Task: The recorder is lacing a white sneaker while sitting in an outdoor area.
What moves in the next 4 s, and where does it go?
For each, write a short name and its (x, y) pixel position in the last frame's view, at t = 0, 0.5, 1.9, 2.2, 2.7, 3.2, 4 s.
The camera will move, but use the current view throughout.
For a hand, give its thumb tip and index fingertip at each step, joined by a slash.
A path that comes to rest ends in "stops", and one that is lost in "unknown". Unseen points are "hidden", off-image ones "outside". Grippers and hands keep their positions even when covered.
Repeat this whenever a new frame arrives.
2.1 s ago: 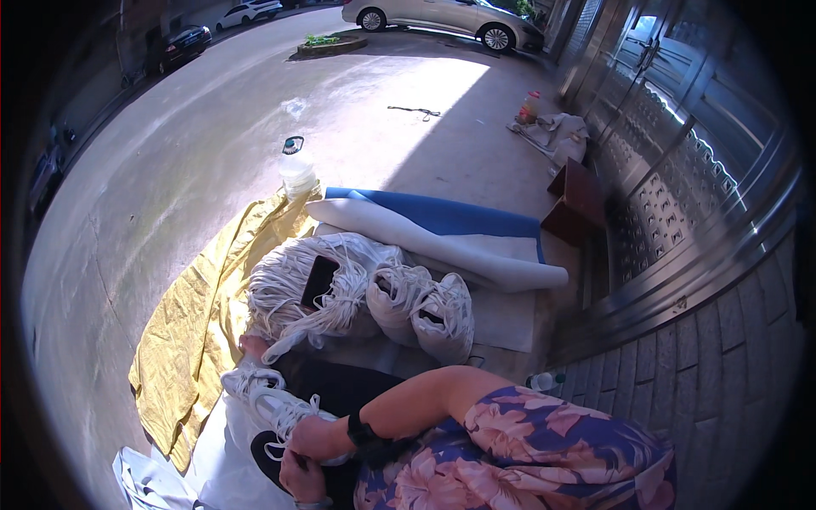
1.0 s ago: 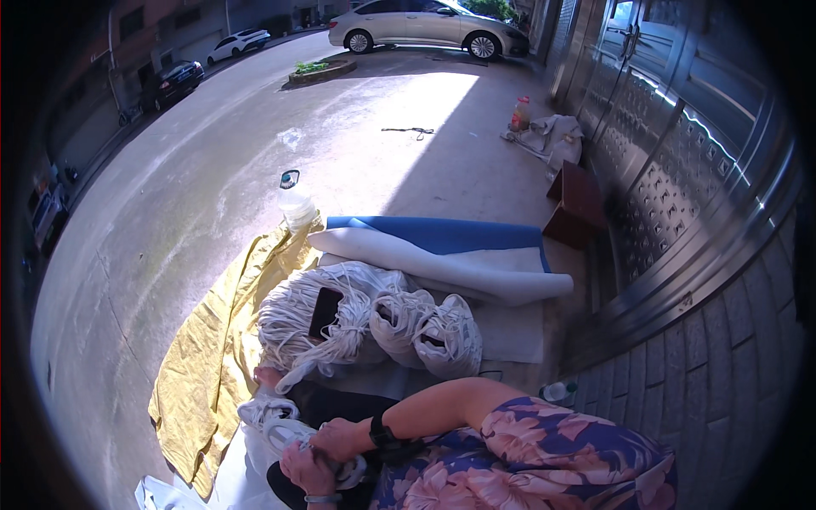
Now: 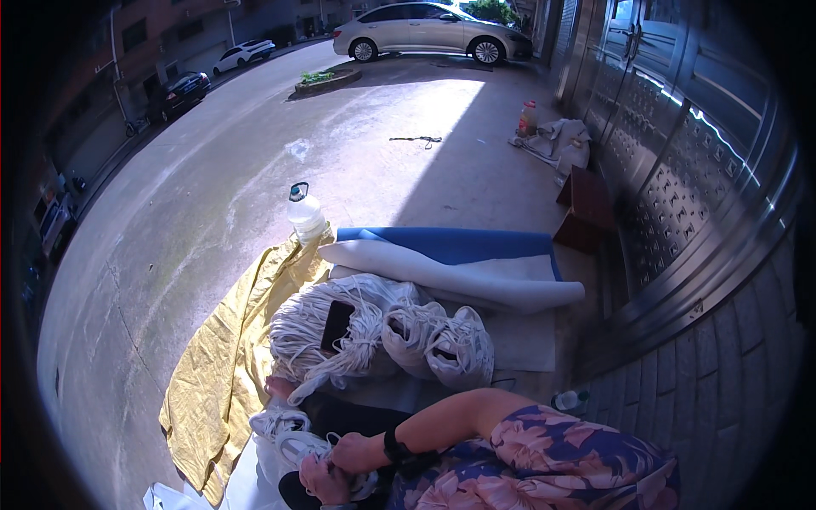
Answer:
white laced sneaker: (306, 454) (305, 454) (324, 465) (324, 466) (325, 464) (323, 477) (326, 463)
left hand: (338, 463)/(327, 463) (345, 459)/(331, 454) (313, 509)/(310, 509) outside (312, 509)/(310, 508) outside outside
right hand: (345, 468)/(347, 463) (344, 465)/(344, 460) (333, 462)/(322, 454) (332, 456)/(326, 452) (329, 453)/(329, 452) (330, 467)/(328, 462) (353, 444)/(353, 447)

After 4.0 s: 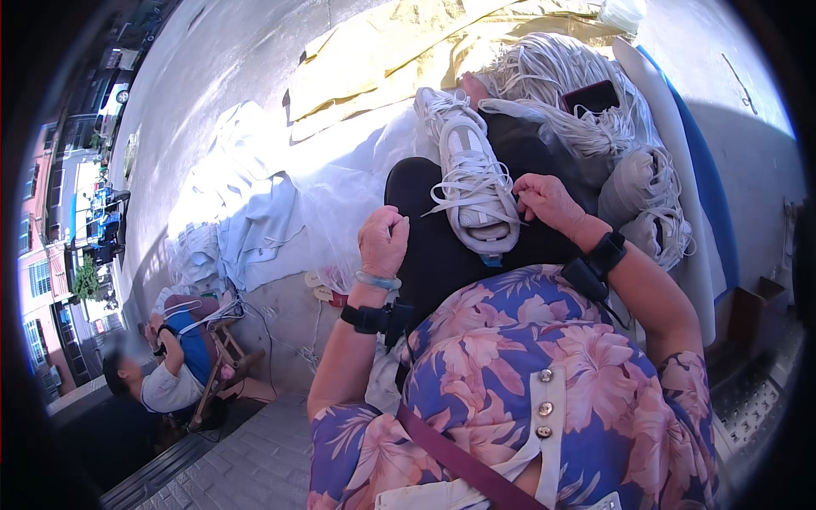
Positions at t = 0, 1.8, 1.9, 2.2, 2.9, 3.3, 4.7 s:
white laced sneaker: (476, 182) (471, 188) (472, 186) (472, 188) (549, 158) (500, 167) (529, 179)
white laced sneaker: hidden hidden hidden (434, 177) (482, 183) (469, 191) (461, 185)
left hand: (403, 220)/(399, 221) (391, 245)/(393, 247) (389, 242)/(391, 244) (410, 222)/(409, 223) (474, 179)/(453, 180) (446, 164)/(457, 186) (450, 178)/(452, 181)
right hand: (521, 194)/(516, 196) (519, 217)/(520, 199) (520, 218)/(521, 199) (518, 211)/(520, 197) (589, 182)/(575, 179) (548, 164)/(551, 172) (549, 191)/(540, 180)

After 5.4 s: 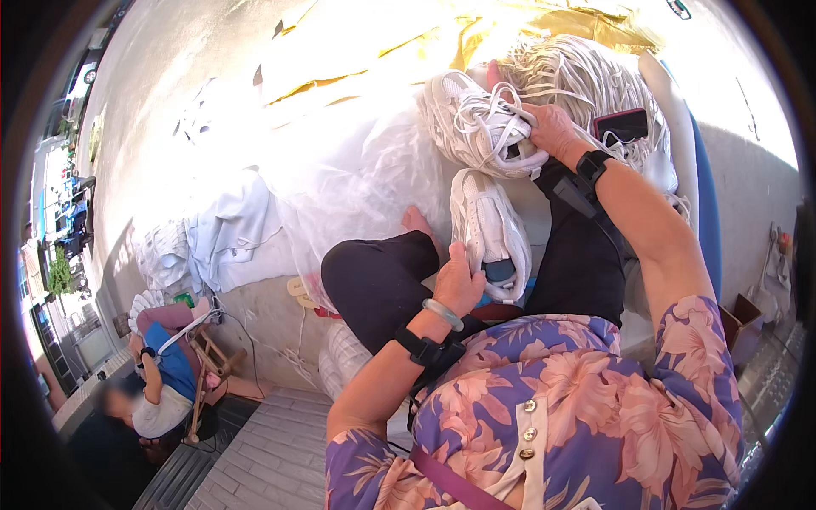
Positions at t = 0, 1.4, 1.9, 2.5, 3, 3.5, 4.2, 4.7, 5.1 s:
white laced sneaker: (493, 130) (472, 124) stops
white unlaced sneaker: (491, 236) (499, 240) (490, 226) (473, 214) (477, 220) (481, 228) (478, 218) (481, 228) (477, 232)
left hand: (478, 272)/(461, 248) (483, 284)/(469, 263) (466, 262)/(455, 244) (458, 238)/(443, 228) (465, 251)/(454, 241) (472, 266)/(458, 252) (477, 277)/(463, 256) (470, 286)/(453, 269) (466, 295)/(454, 278)
right hand: (528, 123)/(514, 107) (497, 113)/(494, 109) (502, 126)/(503, 108) (474, 176)/(486, 189) (466, 168)/(482, 173) (465, 166)/(468, 173) (496, 151)/(480, 162) (534, 155)/(534, 152) (599, 150)/(597, 148)

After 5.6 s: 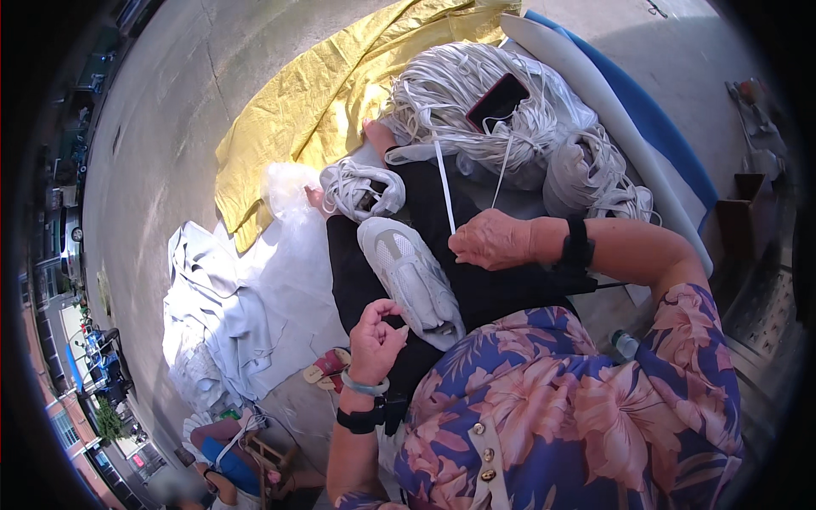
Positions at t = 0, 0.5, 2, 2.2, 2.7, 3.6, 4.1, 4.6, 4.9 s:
white flat shoelace: (449, 210) (478, 345) (466, 272) (480, 259) (506, 239) (449, 298) (424, 294) stops
left hand: (407, 334)/(396, 306) (433, 373)/(441, 363) (408, 336)/(412, 342) (407, 340)/(410, 347) (403, 338)/(406, 343) (427, 320)/(425, 314) (415, 294)/(395, 293) (411, 303)/(400, 307) (410, 299)/(399, 300)
right hand: (462, 260)/(468, 249) (634, 427)/(609, 400) (517, 221)/(524, 219) (537, 199)/(544, 200) (578, 168)/(581, 171) (422, 322)/(426, 309) (429, 293)/(430, 288) stops

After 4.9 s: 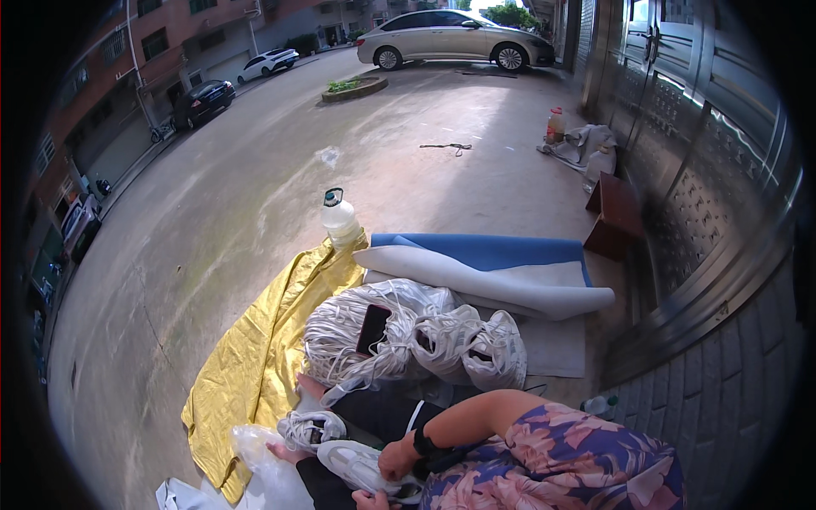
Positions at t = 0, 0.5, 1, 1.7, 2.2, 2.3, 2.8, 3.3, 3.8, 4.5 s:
white flat shoelace: (388, 481) (387, 481) (376, 472) (371, 457) (373, 456) (373, 459) (373, 458) (368, 457) (360, 462) (358, 465)
left hand: (378, 488)/(372, 493) (386, 488)/(377, 494) (385, 492)/(377, 496) (386, 491)/(374, 496) (364, 485)/(360, 487) (363, 487)/(360, 489) (363, 484)/(362, 487) (365, 480)/(363, 485) (366, 477)/(359, 480) (369, 478)/(355, 479)
right hand: (399, 479)/(398, 479) (404, 479)/(402, 481) (387, 470)/(386, 469) (381, 448)/(379, 450) (384, 444)/(379, 450) (381, 448)/(378, 453) (383, 447)/(381, 451) (378, 446)/(378, 447) (371, 455)/(374, 454) (367, 457)/(373, 456)

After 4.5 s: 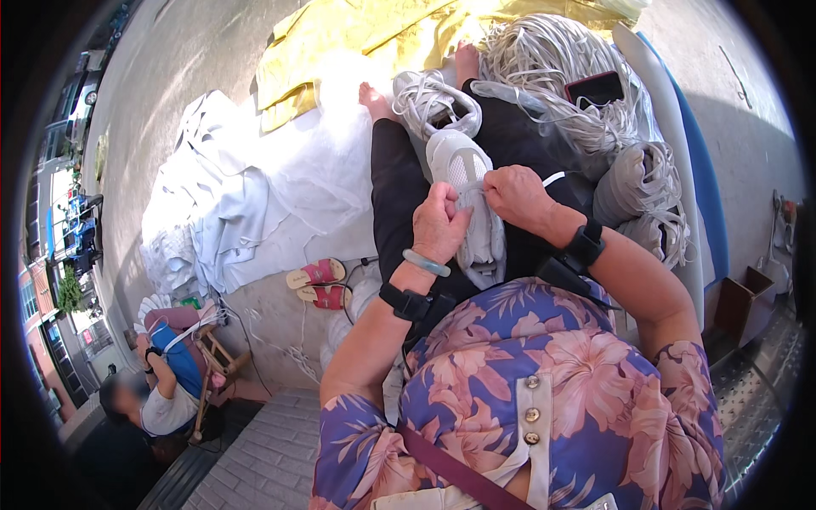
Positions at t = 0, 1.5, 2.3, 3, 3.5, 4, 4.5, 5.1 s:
white unlaced sneaker: (468, 204) (437, 205) (454, 206) stops
white flat shoelace: (472, 187) (436, 200) (449, 190) (457, 193) (455, 191) (454, 188) (417, 213) (458, 193)
left hand: (468, 211)/(454, 199) (436, 223)/(420, 205) (446, 207)/(439, 197) (446, 199)/(440, 196) (450, 205)/(448, 195) (448, 199)/(442, 196) (293, 278)/(286, 280) (420, 222)/(417, 218)
right hand: (490, 189)/(495, 194) (450, 204)/(451, 198) (464, 183)/(466, 182) (475, 190)/(474, 186) (466, 187)/(467, 188) (464, 191)/(464, 190) (491, 190)/(480, 181) (514, 184)/(513, 177)

